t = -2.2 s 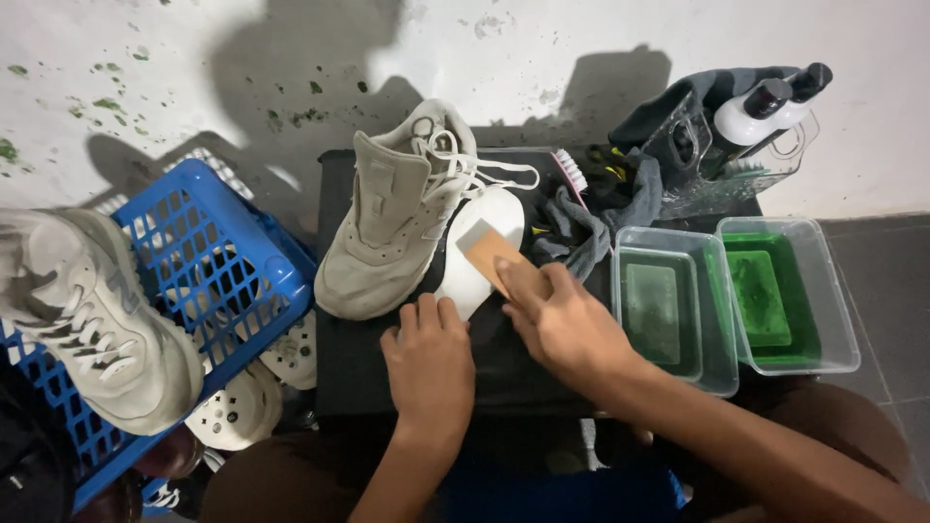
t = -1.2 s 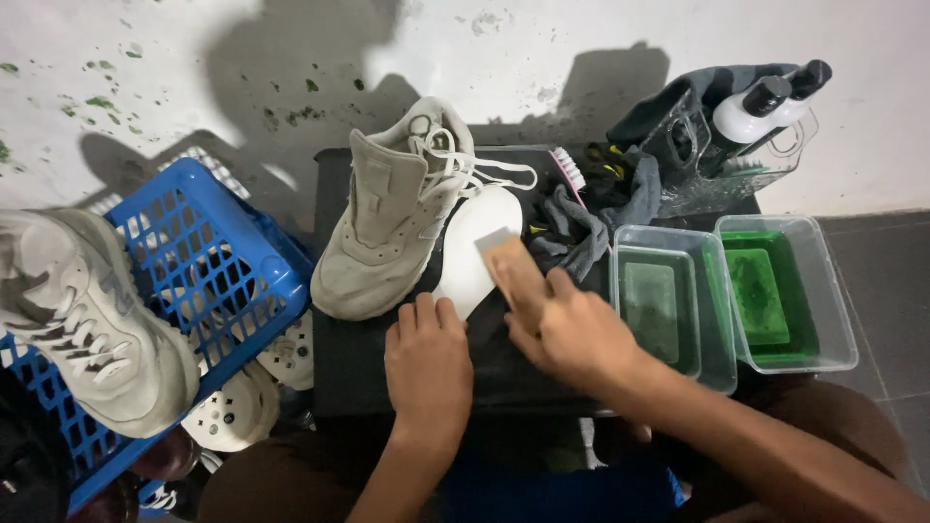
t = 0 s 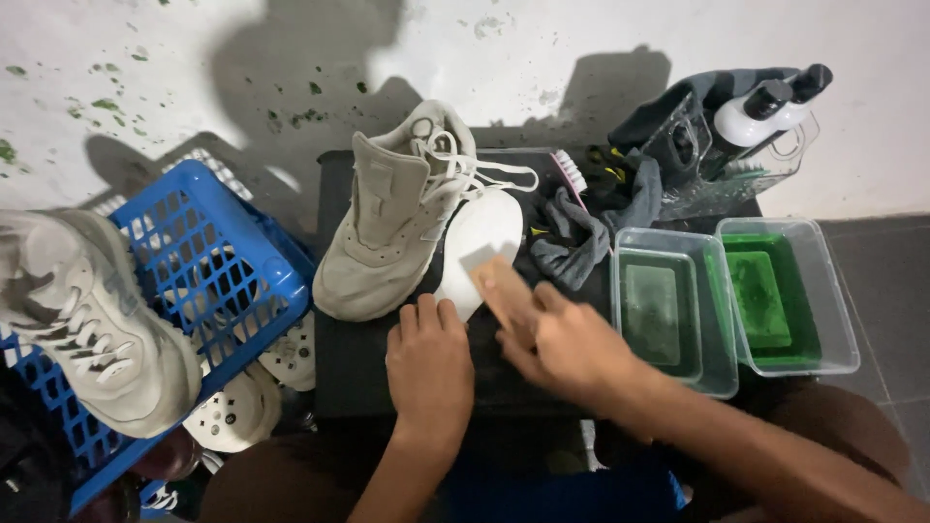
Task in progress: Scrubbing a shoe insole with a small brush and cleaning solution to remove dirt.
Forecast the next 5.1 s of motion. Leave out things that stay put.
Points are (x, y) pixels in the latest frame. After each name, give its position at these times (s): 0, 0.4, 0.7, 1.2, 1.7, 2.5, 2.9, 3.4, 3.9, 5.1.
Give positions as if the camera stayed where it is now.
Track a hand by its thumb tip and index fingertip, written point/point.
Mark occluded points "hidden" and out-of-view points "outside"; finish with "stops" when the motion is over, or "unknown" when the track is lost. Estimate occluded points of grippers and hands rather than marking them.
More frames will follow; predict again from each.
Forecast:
right hand: (504, 327)/(504, 280) (502, 327)/(507, 270) (503, 331)/(500, 269) (496, 349)/(485, 282) (505, 318)/(505, 275) (497, 344)/(484, 283) (496, 351)/(488, 300) (506, 332)/(505, 284) (499, 347)/(493, 292) (501, 343)/(510, 315)

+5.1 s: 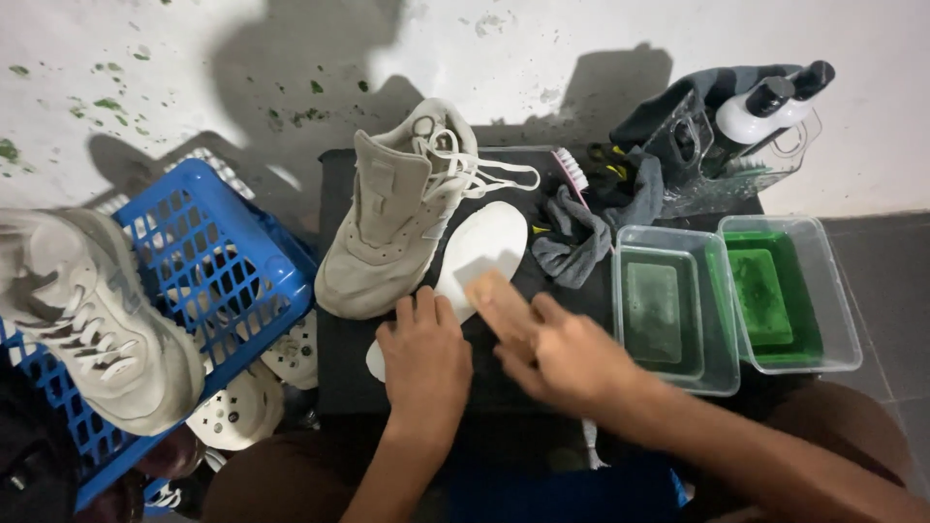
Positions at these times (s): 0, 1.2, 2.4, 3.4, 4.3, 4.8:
wooden scrub brush: (503, 309) (484, 278) (487, 274) (496, 255) (487, 260) (506, 225)
left hand: (455, 341)/(439, 310) (451, 342)/(445, 331) (453, 341)/(444, 324) (453, 342)/(444, 324) (457, 339)/(442, 317) (465, 332)/(454, 318)
right hand: (503, 341)/(513, 314) (493, 312)/(493, 252) (498, 311)/(496, 249) (502, 285)/(505, 225) (489, 288)/(491, 259) (507, 268)/(508, 249)

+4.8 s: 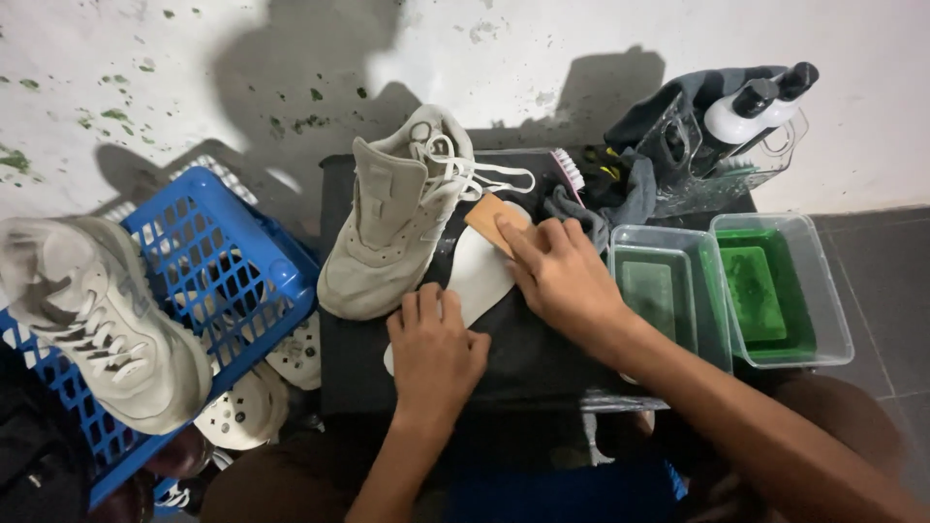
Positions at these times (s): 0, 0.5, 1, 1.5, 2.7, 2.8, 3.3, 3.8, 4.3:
wooden scrub brush: (503, 228) (497, 247) (505, 232) (489, 267) (490, 278) (493, 281) (493, 271) (495, 264) (486, 289)
left hand: (464, 333)/(453, 320) (465, 330)/(457, 320) (467, 332)/(458, 316) (467, 329)/(456, 305) (471, 314)/(440, 279) (472, 312)/(441, 277) (474, 312)/(443, 274) (476, 316)/(441, 271) (474, 318)/(437, 269)
right hand: (504, 270)/(505, 252) (503, 273)/(510, 252) (501, 277)/(511, 261) (500, 292)/(518, 287) (503, 317)/(518, 305) (509, 308)/(525, 295) (500, 315)/(517, 303) (505, 300)/(521, 289) (499, 322)/(516, 307)

